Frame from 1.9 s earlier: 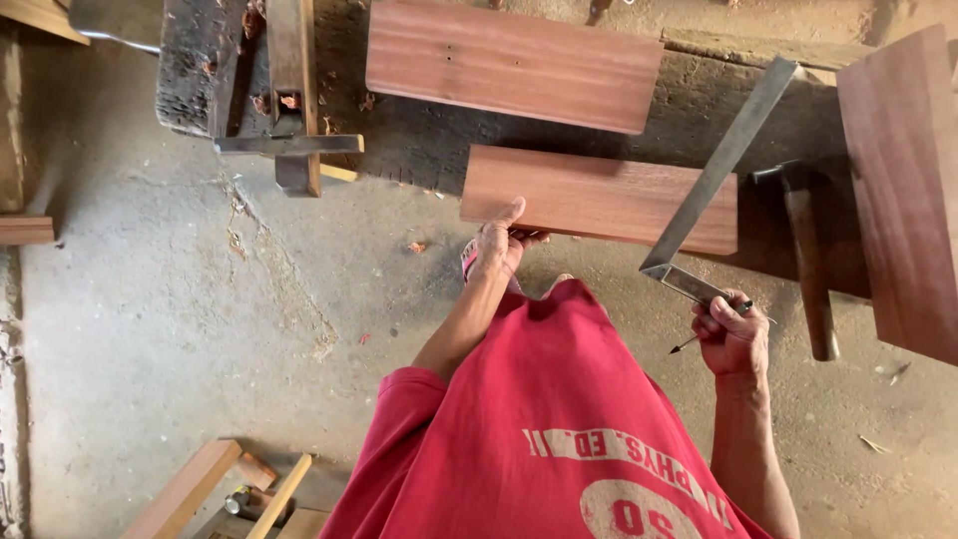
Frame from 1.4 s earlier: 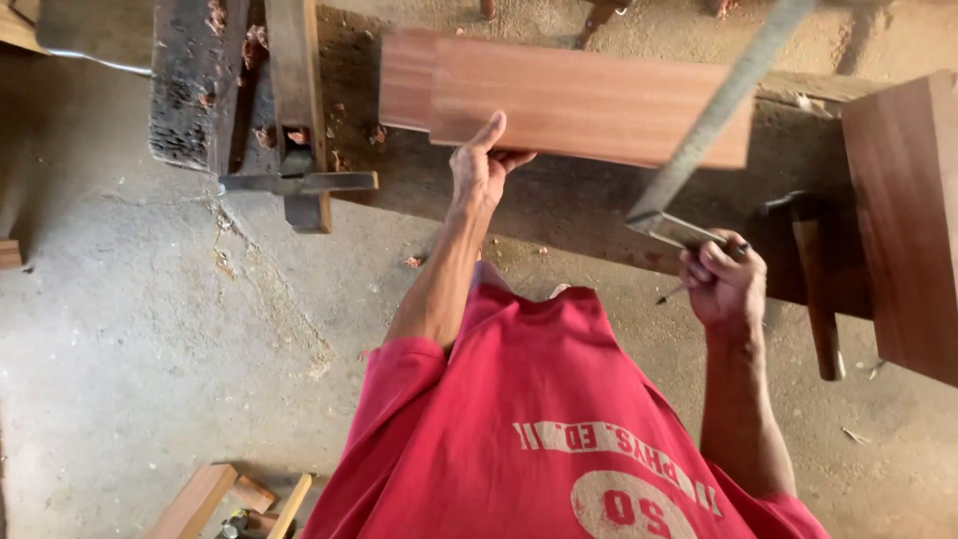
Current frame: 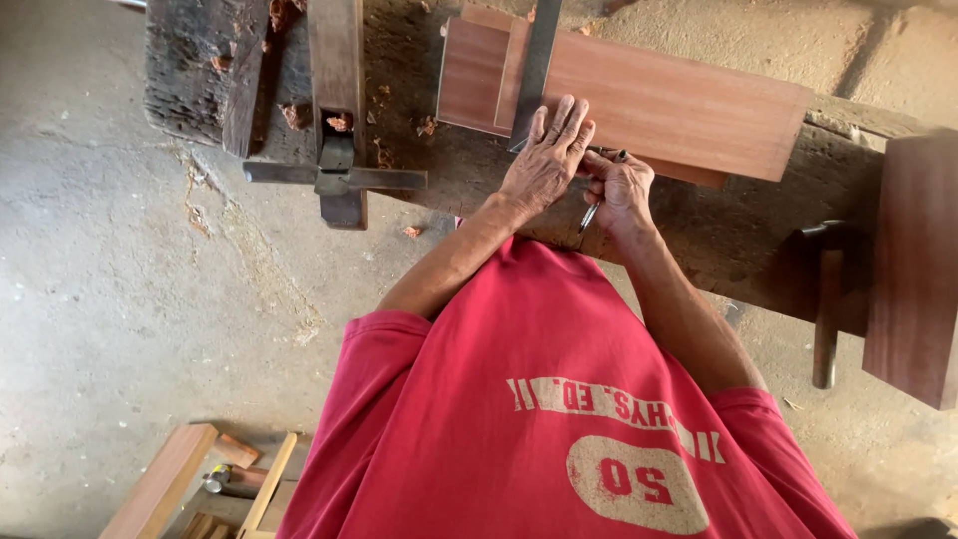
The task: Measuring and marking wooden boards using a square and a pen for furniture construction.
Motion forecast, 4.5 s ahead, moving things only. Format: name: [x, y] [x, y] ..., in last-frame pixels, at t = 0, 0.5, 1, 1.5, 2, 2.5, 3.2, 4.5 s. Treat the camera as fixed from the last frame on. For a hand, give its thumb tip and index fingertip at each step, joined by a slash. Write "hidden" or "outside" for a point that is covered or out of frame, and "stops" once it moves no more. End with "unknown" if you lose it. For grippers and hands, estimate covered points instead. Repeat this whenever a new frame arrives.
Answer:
metal try square: [539, 60] [534, 70] [533, 72] [537, 70] [548, 94] [542, 95] [543, 100] [555, 96]
pen with black cap: [602, 195] [596, 195] [598, 196] [584, 239] [621, 268] [659, 245] [683, 247] [610, 119]
left hand: [568, 155]/[589, 117] [567, 153]/[590, 122] [569, 151]/[593, 121] [561, 191]/[588, 162] [563, 218]/[585, 187] [556, 225]/[577, 191] [554, 229]/[574, 196] [579, 202]/[604, 170]
right hand: [588, 151]/[594, 155] [585, 152]/[592, 155] [591, 149]/[596, 156] [581, 193]/[574, 189] [619, 238]/[613, 245] [651, 232]/[651, 239] [689, 226]/[678, 237] [611, 86]/[617, 105]

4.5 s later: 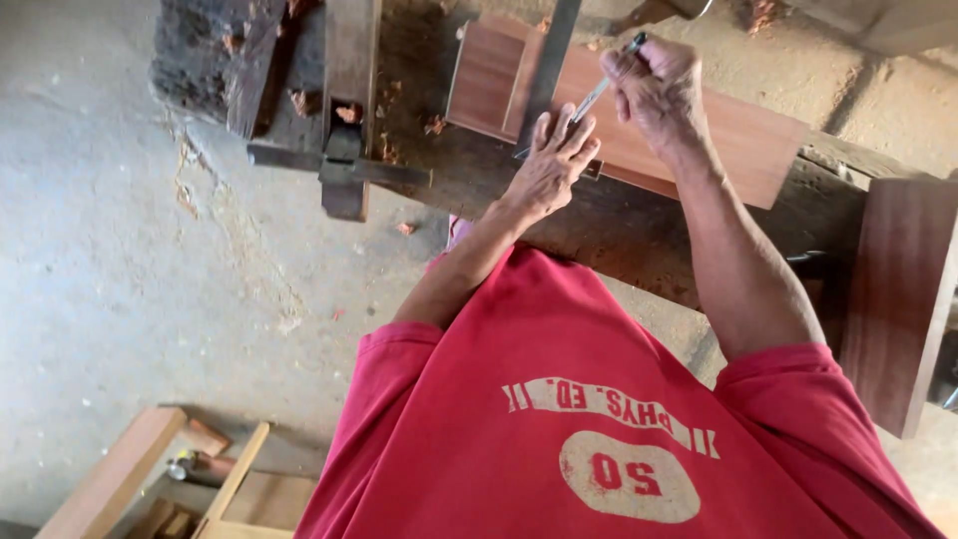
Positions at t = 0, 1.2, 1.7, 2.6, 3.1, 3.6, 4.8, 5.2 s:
metal try square: [551, 63] [534, 98] [546, 80] [658, 86] [809, 195] [830, 169] [722, 159] [733, 153]
pen with black cap: [606, 81] [527, 76] [538, 32] [658, 250] [736, 304] [740, 301] [677, 257] [673, 252]
reddish wooden board: [659, 120] [659, 120] [659, 120] [659, 120] [638, 111] [602, 87] outside outside
left hand: [569, 171]/[595, 139] [573, 162]/[599, 130] [567, 166]/[598, 135] [683, 217]/[694, 180] [641, 216]/[699, 136] [572, 139]/[592, 38] [643, 219]/[678, 169] [650, 210]/[688, 169]
right hand: [609, 47]/[613, 68] [515, 54]/[537, 72] outside/[564, 23] [665, 203]/[656, 209] [778, 278]/[766, 273] [782, 276]/[762, 275] [689, 233]/[688, 227] [688, 225]/[685, 221]

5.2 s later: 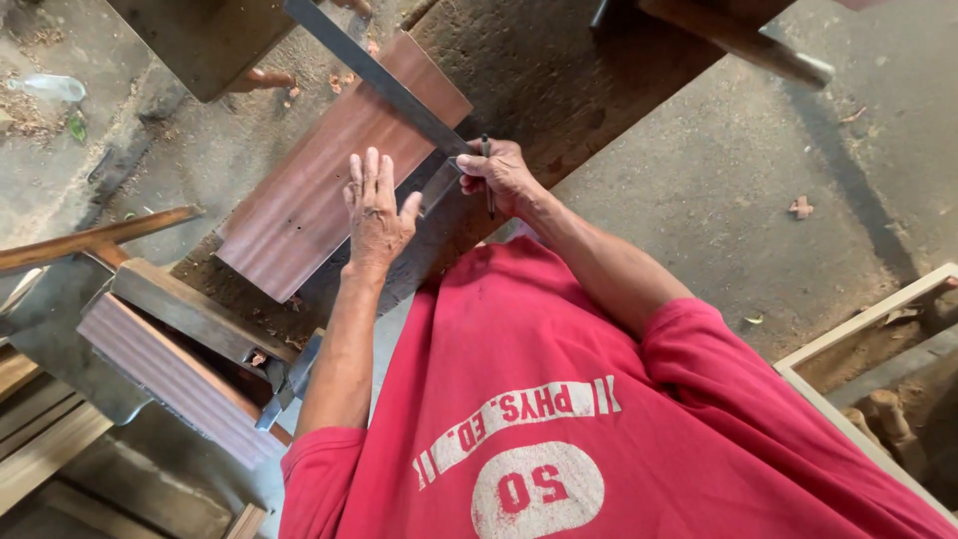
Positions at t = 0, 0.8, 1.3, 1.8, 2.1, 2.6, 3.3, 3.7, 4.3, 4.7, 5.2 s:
metal try square: [392, 90] [545, 74] [523, 69] [518, 58] [521, 65] [521, 63] [492, 82] [404, 105] [430, 95] [429, 101] [422, 94]
pen with black cap: [488, 177] [610, 163] [602, 160] [596, 166] [590, 170] [596, 169] [565, 176] [493, 188] [494, 185] [494, 189] [551, 201]
reddish wooden board with small holes: [344, 171] [344, 171] [340, 192] [345, 196] [368, 227] [314, 190] [349, 183] stops
left hand: [419, 202]/[385, 157] [359, 222]/[335, 176] [366, 215]/[282, 162] [358, 220]/[297, 188] [365, 236]/[331, 222] [278, 200]/[266, 200] [344, 201]/[389, 211] [457, 215]/[422, 145] [452, 201]/[462, 151] stops
right hand: [460, 156]/[460, 151] [590, 134]/[593, 128] [580, 131]/[585, 121] [577, 133]/[581, 126] [572, 131]/[579, 125] [575, 136]/[581, 132] [545, 148]/[542, 138] [469, 166]/[468, 167] [475, 154]/[473, 156] [476, 156]/[475, 160] [544, 165]/[530, 184]

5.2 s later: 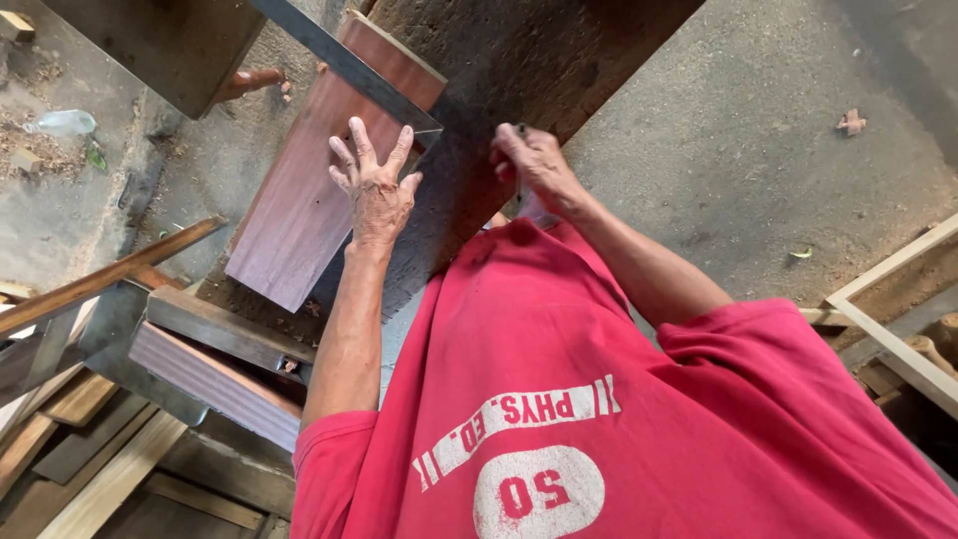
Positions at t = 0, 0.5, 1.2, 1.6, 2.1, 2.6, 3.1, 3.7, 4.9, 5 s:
metal try square: [359, 75] [352, 83] [355, 96] [355, 99] [350, 98] [356, 100] [361, 103] [358, 100] [354, 91] [352, 92]
pen with black cap: [519, 165] [546, 147] [534, 144] [478, 108] [341, 76] [337, 73] [336, 74] [479, 163] [493, 172] [493, 171]
left hand: [419, 181]/[412, 131] [415, 182]/[404, 134] [411, 188]/[401, 144] stops
right hand: [503, 127]/[494, 149] [554, 112]/[542, 140] [547, 107]/[537, 137] [473, 102]/[469, 97] [343, 90]/[333, 59] [337, 87]/[327, 58] [335, 85]/[324, 58] [456, 155]/[468, 168] [482, 155]/[491, 172] [481, 154]/[489, 166]

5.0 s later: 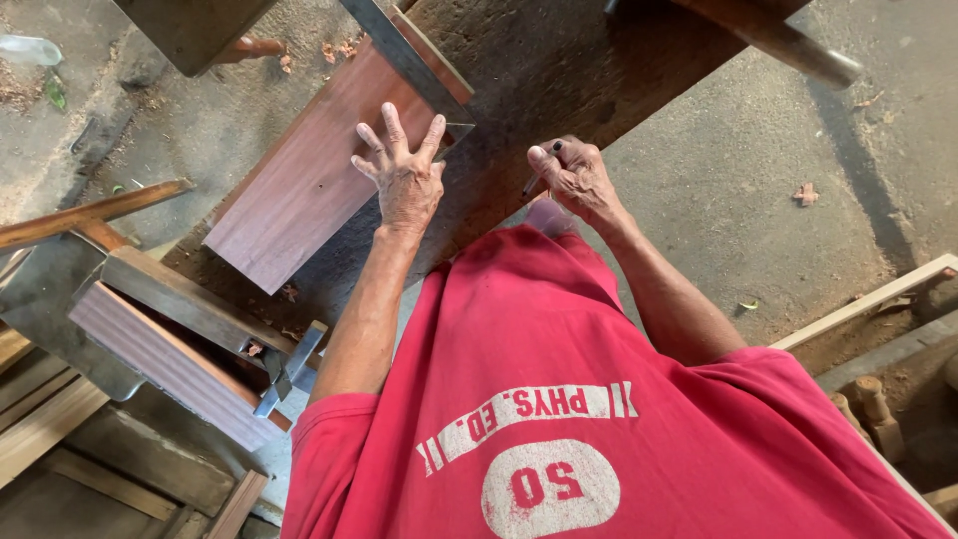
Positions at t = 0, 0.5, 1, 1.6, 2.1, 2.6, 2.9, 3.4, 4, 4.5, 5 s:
metal try square: [406, 60] [403, 60] [404, 62] [385, 60] [392, 77] [389, 82] [317, 147] [324, 194] [311, 216] stops
pen with black cap: [540, 169] [546, 142] [528, 102] [397, 41] [385, 67] [499, 173] [476, 216] [441, 214] [415, 218] [408, 221] [406, 223]
left hand: [443, 168]/[443, 121] [440, 167]/[441, 119] [443, 166]/[441, 118] [428, 162]/[429, 116] [426, 175]/[427, 123] [413, 170]/[422, 129] [402, 210]/[385, 193] [410, 240]/[403, 235] [387, 227]/[359, 196] [390, 213]/[371, 183] [390, 207]/[369, 183]
right hand: [535, 149]/[536, 163] [542, 125]/[538, 136] [522, 91]/[521, 96] [399, 52]/[390, 21] [385, 79]/[374, 60] [478, 164]/[487, 170] [440, 201]/[446, 213] [409, 212]/[410, 209] [385, 219]/[390, 222] [378, 222]/[386, 223] [376, 223]/[382, 224]

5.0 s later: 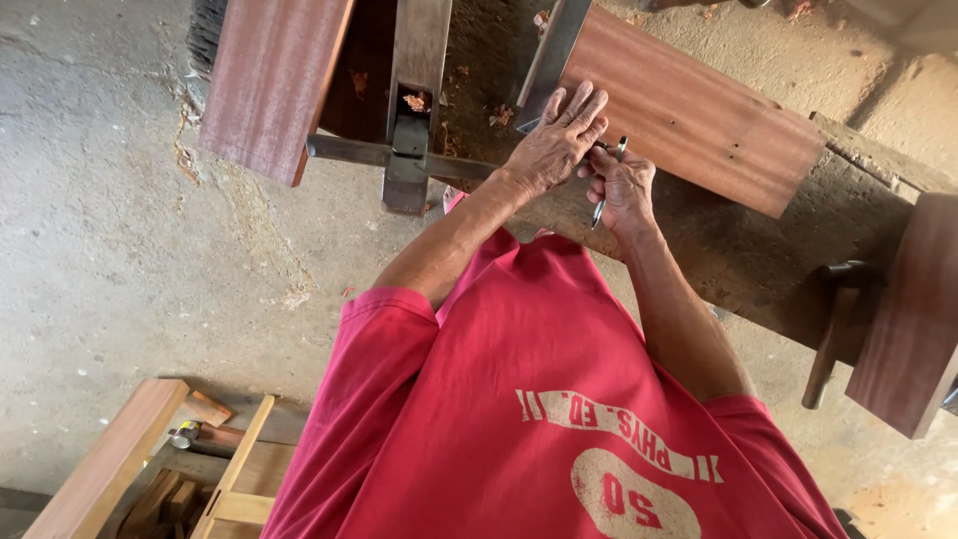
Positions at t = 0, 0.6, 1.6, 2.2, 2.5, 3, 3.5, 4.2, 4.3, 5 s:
metal try square: [554, 54] [553, 55] [544, 80] [542, 83] [539, 68] [552, 53] [589, 47] [588, 55] stops
pen with black cap: [608, 183] [609, 181] [542, 54] [537, 54] [549, 10] [638, 106] [634, 181] [644, 175] [643, 175] [691, 144]
left hand: [580, 143]/[603, 117] [583, 147]/[604, 115] [577, 149]/[605, 118] [575, 149]/[606, 118] [571, 164]/[594, 132] [568, 163]/[597, 129] [604, 145]/[628, 112] [602, 134]/[633, 109] [601, 135]/[633, 110] [590, 137]/[632, 112]
right hand: [595, 147]/[591, 152] [594, 144]/[592, 151] [538, 20]/[540, 39] [525, 32]/[536, 50] outside/[550, 6] [620, 93]/[615, 127] [624, 147]/[624, 148] [633, 139]/[634, 141] [633, 139]/[634, 141] [694, 106]/[681, 141]

